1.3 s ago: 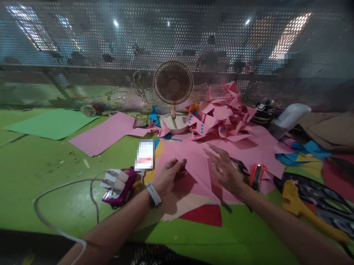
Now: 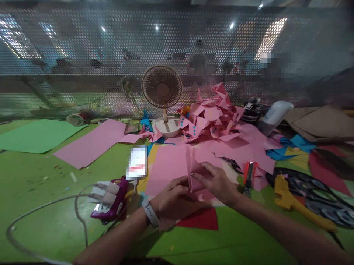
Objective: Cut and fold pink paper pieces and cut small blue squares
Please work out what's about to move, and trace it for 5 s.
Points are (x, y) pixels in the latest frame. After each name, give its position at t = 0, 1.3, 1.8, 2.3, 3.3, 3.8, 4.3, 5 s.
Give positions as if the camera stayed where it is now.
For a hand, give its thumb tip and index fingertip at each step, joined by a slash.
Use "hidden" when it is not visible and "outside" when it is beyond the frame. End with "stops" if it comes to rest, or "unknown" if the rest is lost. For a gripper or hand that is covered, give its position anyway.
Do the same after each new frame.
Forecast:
folded pink paper triangle: (196, 174) (183, 158) (184, 158) (186, 161) stops
left hand: (194, 192)/(199, 190) (185, 168)/(188, 164) (184, 169)/(185, 169) (186, 170)/(188, 169) (183, 169)/(183, 172) (184, 170)/(185, 171) (184, 170)/(186, 170) (181, 166)/(184, 165)
right hand: (194, 175)/(197, 172) (203, 158)/(201, 166) (210, 153)/(201, 167) (192, 170)/(193, 177) (215, 146)/(211, 153) (199, 165)/(199, 170) (198, 164)/(200, 172) (199, 170)/(194, 167)

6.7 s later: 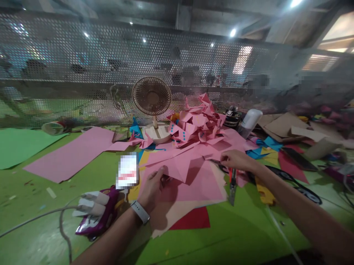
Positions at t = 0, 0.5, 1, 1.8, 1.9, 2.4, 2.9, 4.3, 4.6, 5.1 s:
folded pink paper triangle: (180, 163) (173, 159) (170, 159) (173, 161) (174, 161) (174, 162) (158, 158) (162, 160) (162, 160) (165, 159)
black-handled scissors: (220, 164) (219, 163) (197, 173) (194, 158) (193, 160) (193, 162) (186, 178) (182, 183) stops
left hand: (167, 168)/(167, 172) (162, 165)/(163, 169) (160, 164)/(159, 169) (160, 164)/(162, 172) (163, 165)/(165, 173) (175, 172)/(176, 183) (157, 164)/(157, 168) (162, 166)/(159, 172) (162, 166)/(161, 173) (159, 166)/(157, 171)
right hand: (222, 164)/(223, 165) (220, 166)/(221, 167) (206, 179)/(206, 173) (191, 165)/(193, 162) (189, 167)/(193, 162) (191, 169)/(193, 163) (186, 185)/(192, 187) (181, 187)/(188, 192) stops

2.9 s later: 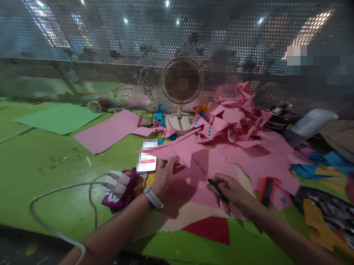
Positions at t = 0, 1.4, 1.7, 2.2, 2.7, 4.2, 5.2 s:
folded pink paper triangle: (180, 150) (184, 153) (184, 153) (187, 152) (185, 150) (188, 152) (193, 155)
black-handled scissors: (210, 181) (204, 184) (204, 184) (204, 183) (204, 182) stops
left hand: (178, 156)/(178, 161) (182, 159)/(178, 165) (183, 160)/(180, 166) (180, 158)/(177, 163) (175, 155)/(175, 162) (179, 157)/(179, 166) (184, 159)/(183, 169)
right hand: (208, 188)/(214, 191) (202, 189)/(207, 194) (201, 189)/(207, 196) (201, 187)/(208, 194) (203, 186)/(208, 194) (203, 184)/(207, 192) (204, 183)/(207, 191)

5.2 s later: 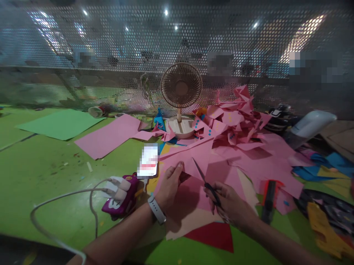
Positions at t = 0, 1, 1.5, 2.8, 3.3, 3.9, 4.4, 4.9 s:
folded pink paper triangle: (194, 159) (195, 159) (196, 160) (198, 160) (200, 161) (197, 164) (197, 166) (198, 169)
left hand: (185, 163)/(184, 173) (187, 165)/(185, 177) (190, 166)/(188, 181) (190, 169)/(190, 177) (184, 167)/(184, 171) (182, 162)/(184, 170) (183, 162)/(185, 170) (186, 165)/(189, 171)

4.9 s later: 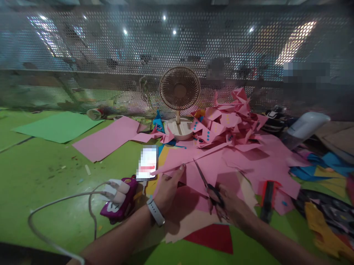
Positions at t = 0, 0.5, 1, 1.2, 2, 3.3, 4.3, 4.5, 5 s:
folded pink paper triangle: (197, 171) (196, 170) (196, 170) (196, 170) (193, 166) (200, 179) (197, 183) (200, 182) (206, 184)
black-handled scissors: (208, 187) (207, 186) (207, 186) (206, 185) (209, 192) (233, 167) (235, 162) stops
left hand: (185, 167)/(188, 173) (184, 166)/(186, 170) (184, 166)/(186, 169) (184, 166)/(186, 170) (177, 162)/(178, 174) (186, 171)/(186, 177) unknown
right hand: (206, 190)/(210, 199) (206, 189)/(208, 197) (204, 190)/(208, 197) (203, 190)/(209, 197) (205, 192)/(211, 198) (235, 168)/(239, 168) (230, 180)/(216, 173) (231, 174)/(218, 168) (223, 182)/(214, 180)

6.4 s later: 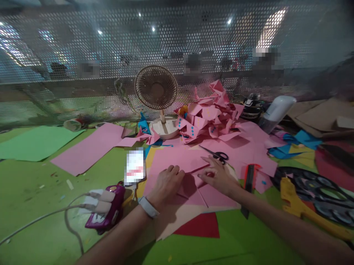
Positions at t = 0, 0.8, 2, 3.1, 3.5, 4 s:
left hand: (180, 178)/(181, 179) (184, 187)/(190, 172) (187, 188)/(190, 171) (197, 197)/(200, 186) (201, 200)/(201, 184) (201, 203)/(201, 189)
right hand: (200, 175)/(204, 180) (199, 172)/(202, 176) (199, 172)/(202, 177) (199, 172)/(202, 177) (199, 173)/(201, 173) (199, 174)/(202, 172)

